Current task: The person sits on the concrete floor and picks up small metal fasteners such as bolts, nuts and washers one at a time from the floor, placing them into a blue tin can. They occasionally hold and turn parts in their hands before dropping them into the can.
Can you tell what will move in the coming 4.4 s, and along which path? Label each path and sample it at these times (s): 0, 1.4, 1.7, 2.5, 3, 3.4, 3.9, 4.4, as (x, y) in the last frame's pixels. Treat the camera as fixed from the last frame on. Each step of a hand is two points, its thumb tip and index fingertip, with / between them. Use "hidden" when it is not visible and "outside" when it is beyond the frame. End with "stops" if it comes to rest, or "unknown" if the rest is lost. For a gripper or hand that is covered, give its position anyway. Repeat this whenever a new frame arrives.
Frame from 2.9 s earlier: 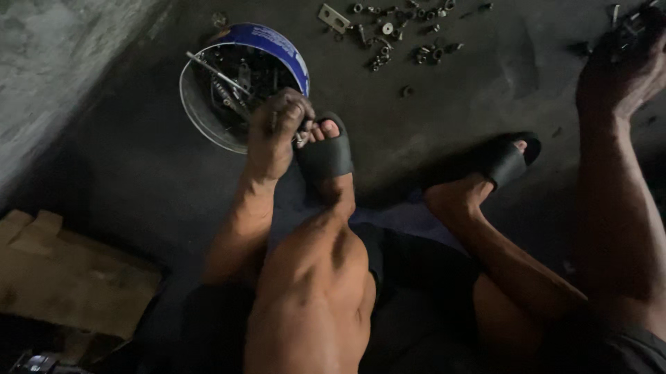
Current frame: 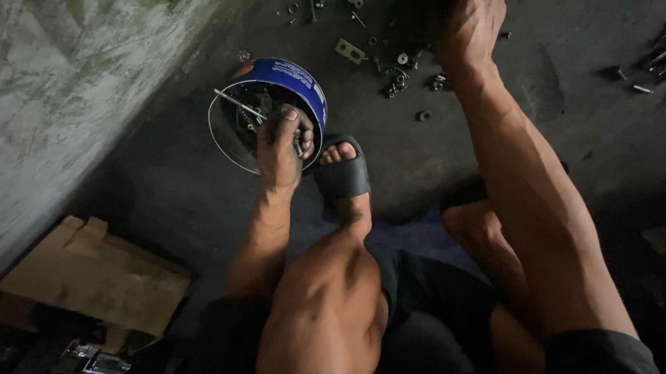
handful of metal bolts and fasteners: (298, 143) (297, 137) (297, 132) (281, 127) (272, 131) (267, 136) (262, 142) (235, 147)
left hand: (293, 112)/(300, 127) (286, 111)/(298, 117) (300, 114)/(307, 113) (275, 115)/(283, 116) (263, 110)/(272, 114) (256, 114)/(265, 115) (246, 118)/(255, 117) (217, 131)/(230, 126)
right hand: outside (321, 124)/(322, 116) (318, 119)/(323, 116) unknown

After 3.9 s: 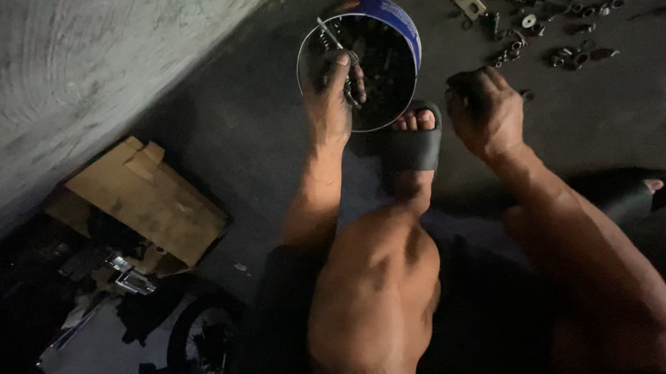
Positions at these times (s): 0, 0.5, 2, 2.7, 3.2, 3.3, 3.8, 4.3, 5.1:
handful of metal bolts and fasteners: (352, 87) (317, 91) (348, 67) (344, 69) (352, 69) (352, 68) (350, 69) (353, 68) (344, 70)
small dark metal washer: hidden hidden (486, 94) (599, 70) (644, 81) (649, 81) (641, 76) (612, 80) outside
left hand: (345, 57)/(352, 59) (305, 68)/(318, 67) (340, 42)/(343, 42) (334, 43)/(334, 39) (347, 42)/(348, 41) (346, 42)/(348, 43) (343, 43)/(346, 43) (345, 41)/(351, 41) (339, 44)/(342, 47)
right hand: (451, 94)/(452, 84) (375, 91)/(380, 74) (484, 107)/(523, 63) (597, 94)/(645, 45) (640, 108)/outside (647, 107)/outside (663, 96)/(642, 72) (653, 87)/(605, 87) outside

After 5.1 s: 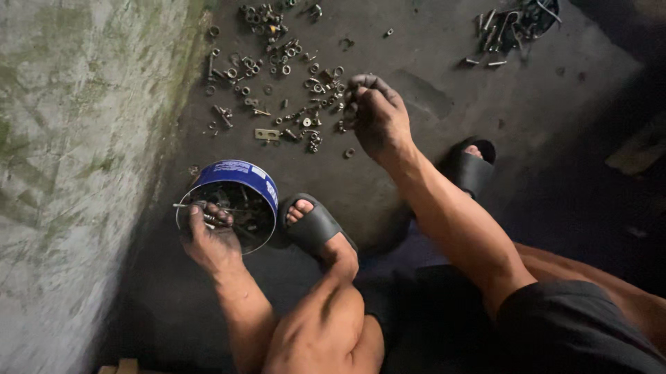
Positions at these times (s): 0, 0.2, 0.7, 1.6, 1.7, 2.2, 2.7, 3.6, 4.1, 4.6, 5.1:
handful of metal bolts and fasteners: (211, 218) (212, 218) (212, 217) (215, 221) (216, 219) (213, 218) (210, 214) (219, 216) (223, 222) (226, 219) (231, 216)
small dark metal washer: (354, 91) (370, 81) (425, 36) hidden hidden hidden hidden hidden hidden hidden hidden
left hand: (196, 207)/(200, 206) (196, 207)/(201, 207) (197, 206)/(201, 205) (199, 211)/(200, 206) (199, 210)/(201, 206) (197, 206)/(201, 204) (201, 185)/(208, 184) (198, 210)/(206, 201) (202, 214)/(210, 204) (209, 213)/(212, 205) (217, 210)/(219, 204)
right hand: (362, 91)/(356, 81) (377, 80)/(374, 76) (429, 17)/(424, 23) outside outside outside outside (275, 199)/(277, 193) (270, 208)/(271, 200) stops

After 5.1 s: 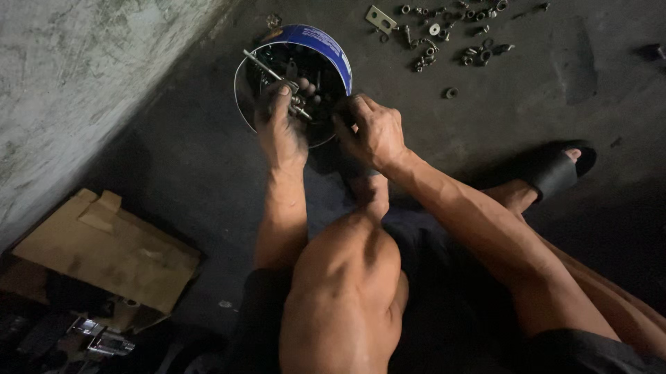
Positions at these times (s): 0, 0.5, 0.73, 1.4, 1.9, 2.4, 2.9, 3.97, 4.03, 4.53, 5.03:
thin metal pin: hidden hidden hidden (395, 36) (327, 96) (323, 99) hidden hidden hidden hidden hidden
left hand: (286, 89)/(290, 82) (290, 91)/(291, 84) (290, 90)/(288, 82) (294, 84)/(292, 73) (291, 83)/(292, 74) (291, 87)/(292, 75) (282, 90)/(284, 77) (286, 91)/(290, 90) (285, 91)/(288, 89) (280, 84)/(279, 83) (276, 70)/(275, 72)
right hand: (337, 117)/(343, 108) (404, 5)/outside (407, 6)/(413, 3) (405, 54)/(398, 62) (340, 104)/(339, 102) (339, 103)/(342, 97) (391, 57)/(391, 63) (410, 131)/(420, 128) (439, 123)/(452, 121) unknown

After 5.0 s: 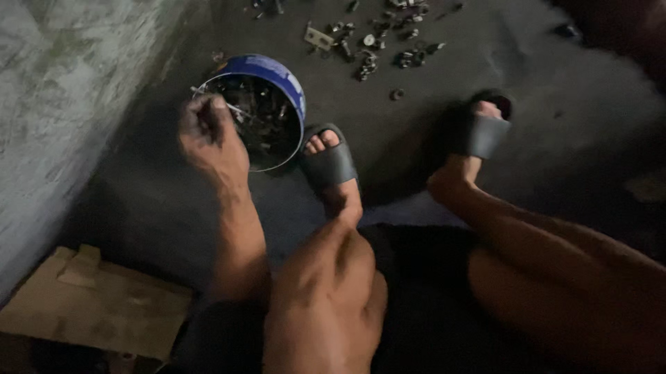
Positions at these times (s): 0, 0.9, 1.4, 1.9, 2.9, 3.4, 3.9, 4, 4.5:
round metal nut: (396, 95) (396, 95) (396, 95) (370, 112) hidden hidden hidden hidden hidden
small dark fasteners: hidden (493, 84) (462, 89) (453, 89) (444, 77) (445, 74) (419, 106) (407, 117) (435, 98)
short silver bolt: hidden hidden hidden hidden (422, 65) (438, 70) (405, 113) (368, 136) (218, 233)
left hand: (221, 100)/(221, 101) (356, 101)/(347, 99) (394, 89)/(392, 96) (369, 108)/(371, 107) (417, 65)/(419, 68) (432, 69)/(434, 79) (400, 116)/(395, 133) (368, 132)/(367, 153) (209, 240)/(223, 225)

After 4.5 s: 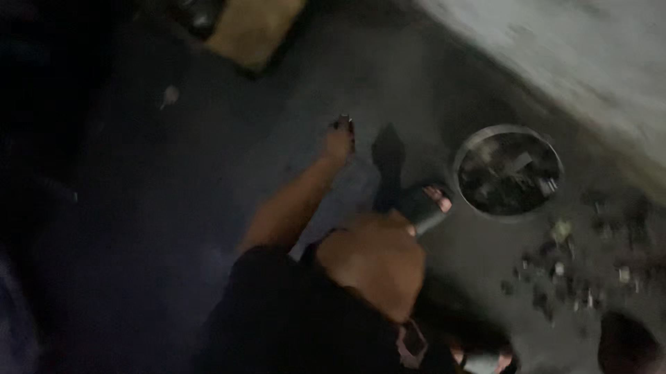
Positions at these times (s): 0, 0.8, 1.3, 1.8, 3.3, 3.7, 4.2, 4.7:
small dark fasteners: (513, 324) (511, 344) hidden hidden hidden hidden (471, 286) (467, 297)
short silver bolt: hidden hidden hidden hidden hidden hidden (481, 246) (465, 291)
left hand: (344, 114)/(350, 125) (387, 124)/(376, 125) (468, 263)/(472, 256) (500, 266)/(528, 258) (460, 217)/(465, 213) (488, 179)/(490, 175) (478, 247)/(482, 241) (459, 294)/(464, 286)
right hand: (588, 281)/(596, 275) (509, 339)/(514, 335) (483, 305)/(492, 304) (482, 305)/(490, 306) (481, 291)/(487, 293) (471, 286)/(480, 284) (470, 291)/(473, 283) (464, 301)/(471, 293)

